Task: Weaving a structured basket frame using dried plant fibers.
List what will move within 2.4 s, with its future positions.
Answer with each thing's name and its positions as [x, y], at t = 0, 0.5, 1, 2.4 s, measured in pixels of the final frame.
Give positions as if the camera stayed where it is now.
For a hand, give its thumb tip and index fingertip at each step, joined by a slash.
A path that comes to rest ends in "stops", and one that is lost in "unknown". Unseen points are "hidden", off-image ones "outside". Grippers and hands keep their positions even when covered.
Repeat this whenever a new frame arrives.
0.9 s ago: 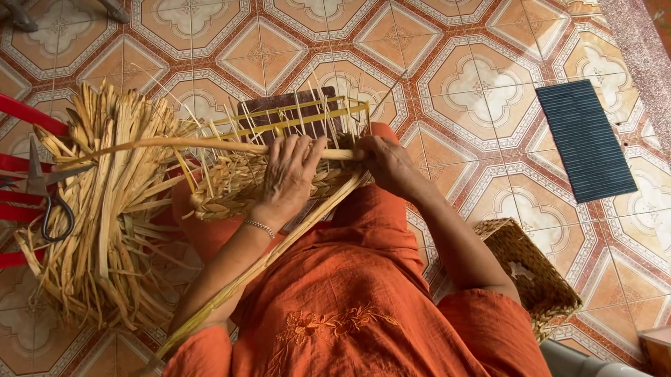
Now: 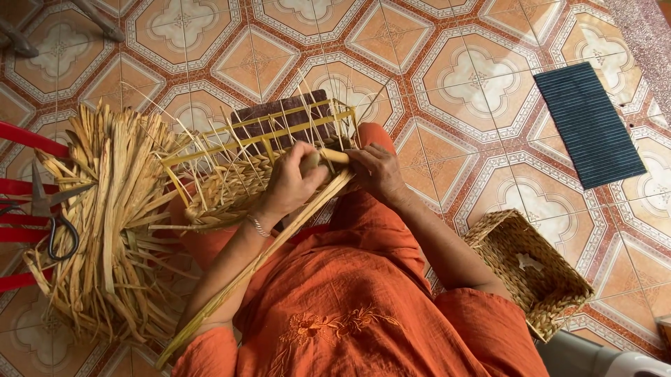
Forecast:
long dried fiber strand: [257, 199] [257, 249] [267, 273] [272, 283]
long dried fiber strand: [258, 262] [249, 260] [259, 279] [267, 110]
left hand: [322, 167]/[314, 166] [323, 174]/[321, 177] [349, 185]/[347, 158] [327, 168]/[328, 167]

